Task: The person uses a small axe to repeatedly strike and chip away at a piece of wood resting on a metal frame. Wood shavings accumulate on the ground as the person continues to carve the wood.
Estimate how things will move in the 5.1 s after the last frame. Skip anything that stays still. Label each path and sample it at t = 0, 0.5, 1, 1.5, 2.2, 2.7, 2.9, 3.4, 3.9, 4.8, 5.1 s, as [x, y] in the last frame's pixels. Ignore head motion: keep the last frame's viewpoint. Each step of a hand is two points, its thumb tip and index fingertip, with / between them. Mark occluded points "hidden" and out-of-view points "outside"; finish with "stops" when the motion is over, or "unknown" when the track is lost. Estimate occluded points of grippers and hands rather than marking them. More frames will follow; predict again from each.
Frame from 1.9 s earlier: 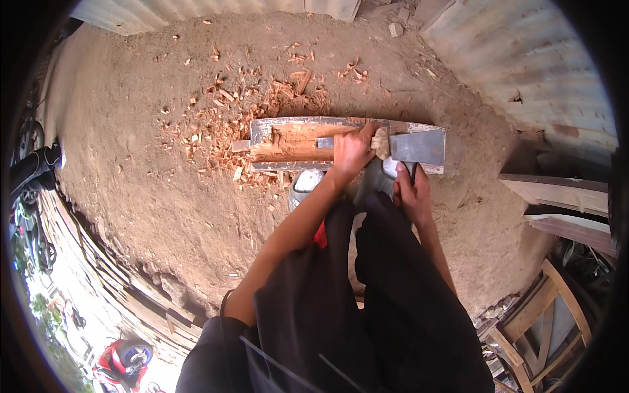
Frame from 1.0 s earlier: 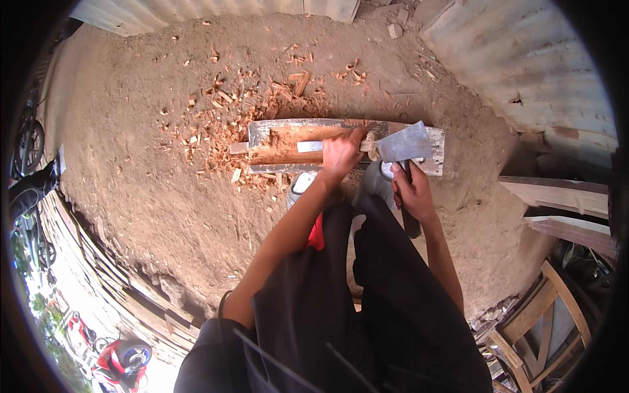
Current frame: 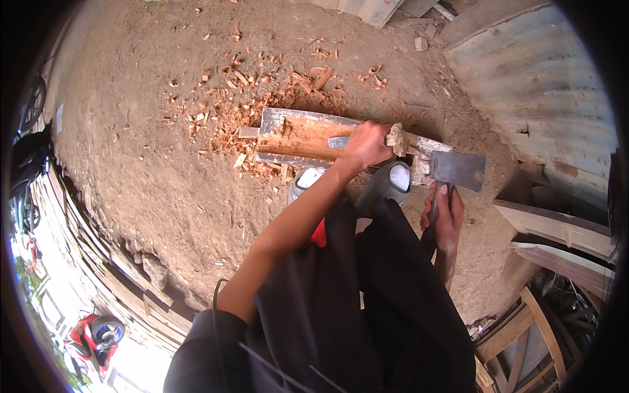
small axe with dark handle: [452, 175] [444, 163] [431, 158] [431, 159] [431, 158] [428, 153] [442, 157] [445, 152] [425, 154] [421, 152] [419, 153]
left hand: [387, 146]/[386, 137] [387, 148]/[385, 141] [383, 155]/[383, 146] [380, 148]/[377, 144] [381, 152]/[378, 145] [382, 150]/[384, 143] [382, 149]/[384, 140] [381, 151]/[379, 143] [381, 149]/[380, 142] [380, 148]/[376, 140] [377, 149]/[374, 142]
right hand: [445, 185]/[432, 187] [425, 171]/[421, 177] [421, 171]/[418, 179] [414, 172]/[411, 180] [420, 170]/[417, 179] [414, 167]/[411, 176] [418, 165]/[413, 172] [427, 162]/[422, 171] [413, 168]/[411, 176] [405, 165]/[402, 174] [405, 167]/[403, 176]

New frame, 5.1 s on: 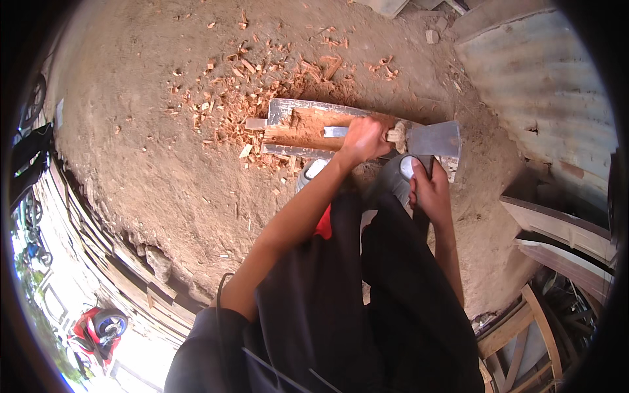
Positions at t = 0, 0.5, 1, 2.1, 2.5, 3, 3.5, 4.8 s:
small axe with dark handle: [429, 146] [433, 150] [444, 152] [454, 164] [458, 157] [446, 153] [441, 154] [459, 166]
chisel with frayed wooden handle: [366, 135] [366, 133] [379, 136] [378, 138] [378, 137] [376, 140] [376, 141] [393, 146]
left hand: [387, 142]/[383, 135] [381, 142]/[380, 134] [399, 142]/[399, 133] [395, 144]/[394, 136] [395, 142]/[393, 135] [392, 145]/[390, 138] [395, 148]/[394, 140] [408, 154]/[405, 148]
right hand: [415, 160]/[413, 170] [417, 160]/[412, 167] [432, 166]/[425, 172] [442, 175]/[434, 179] [437, 167]/[431, 175] [434, 168]/[429, 177] [427, 169]/[424, 178] [450, 175]/[440, 178]

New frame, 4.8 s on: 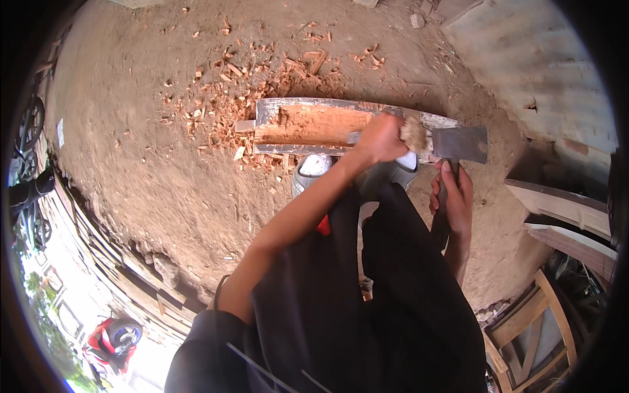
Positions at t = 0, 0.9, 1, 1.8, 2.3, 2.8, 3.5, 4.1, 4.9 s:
small axe with dark handle: [455, 150] [464, 162] [463, 162] [464, 159] [460, 162] [452, 152] [450, 160] [455, 160] [445, 157]
right hand: [446, 160]/[436, 165] [451, 175]/[444, 166] [443, 173]/[436, 169] [448, 169]/[443, 176] [451, 173]/[441, 175] [440, 168]/[434, 171] [437, 176]/[432, 177] [444, 174]/[435, 174] [435, 169]/[430, 172]

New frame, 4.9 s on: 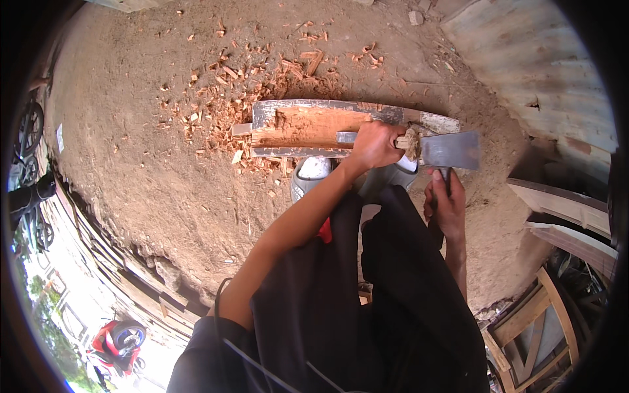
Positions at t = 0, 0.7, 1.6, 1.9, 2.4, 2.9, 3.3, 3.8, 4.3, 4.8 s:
small axe with dark handle: [446, 157] [444, 158] [441, 152] [443, 155] [449, 149] [462, 155] [437, 143] [460, 151] [434, 146] [453, 139]
chisel with frayed wooden handle: [379, 140] [374, 136] [374, 136] [375, 137] [372, 136] [372, 135] stops
left hand: [399, 147]/[398, 137] [394, 140]/[392, 133] [396, 141]/[394, 133] [395, 144]/[395, 135] [392, 141]/[389, 134] [392, 140]/[390, 132] [391, 140]/[390, 131] [392, 141]/[392, 131] [390, 136]/[386, 130] [389, 138]/[385, 131]
right hand: [435, 170]/[431, 172] [428, 167]/[424, 170] [428, 165]/[423, 168] [431, 165]/[426, 170] [435, 162]/[429, 165] [439, 163]/[434, 164] [424, 157]/[421, 163] [448, 158]/[439, 161] [420, 161]/[417, 166] [438, 151]/[432, 159]

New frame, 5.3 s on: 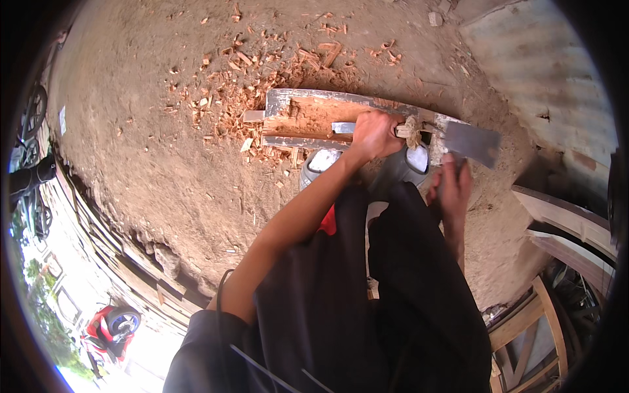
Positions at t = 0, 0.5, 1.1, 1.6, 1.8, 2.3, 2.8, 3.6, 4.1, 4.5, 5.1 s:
small axe with dark handle: [467, 149] [453, 151] [474, 160] [462, 160] [464, 154] [464, 144] [455, 149] [477, 159] [473, 155] [457, 137] [464, 143]
chisel with frayed wooden handle: [376, 130] [378, 128] [393, 136] [391, 129] [393, 132] [392, 133] [388, 135] [397, 139] [396, 133] [388, 130] [397, 131]
left hand: [398, 137]/[396, 129] [403, 133]/[401, 125] [413, 142]/[411, 134] [412, 133]/[409, 125] [410, 137]/[408, 130] [409, 140]/[408, 131] [410, 141]/[409, 132] [414, 147]/[415, 137] [413, 139]/[413, 130] stops
right hand: [448, 155]/[441, 160] [445, 165]/[434, 167] [464, 173]/[452, 172] [449, 172]/[440, 170] [445, 165]/[438, 164] [451, 161]/[445, 162] [446, 163]/[439, 167] [466, 172]/[455, 172] [457, 168]/[449, 168] [450, 153]/[443, 158] [456, 157]/[444, 160]

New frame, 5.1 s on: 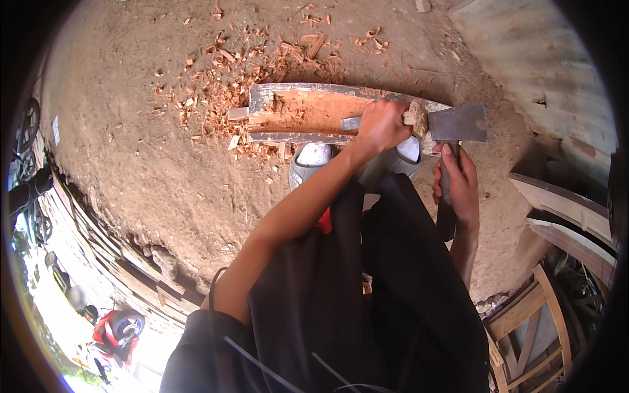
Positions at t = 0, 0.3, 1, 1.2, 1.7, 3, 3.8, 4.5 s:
small axe with dark handle: [455, 131] [467, 124] [462, 112] [452, 117] [458, 127] [449, 148] [446, 137] [447, 143]
chisel with frayed wooden handle: [385, 121] [381, 110] [380, 114] [381, 115] [374, 120] [373, 120] [372, 126] [370, 124]
left hand: [403, 124]/[401, 117] [400, 105]/[397, 99] [403, 113]/[400, 106] [401, 114]/[399, 107] [397, 126]/[396, 117] [395, 121]/[392, 114] [391, 128]/[392, 119] [388, 128]/[388, 120]
right hand: [447, 146]/[435, 149] [461, 138]/[448, 139] [453, 125]/[446, 133] [442, 134]/[437, 141] [449, 140]/[440, 145] [437, 161]/[428, 159] [436, 154]/[427, 153] [435, 157]/[427, 156]

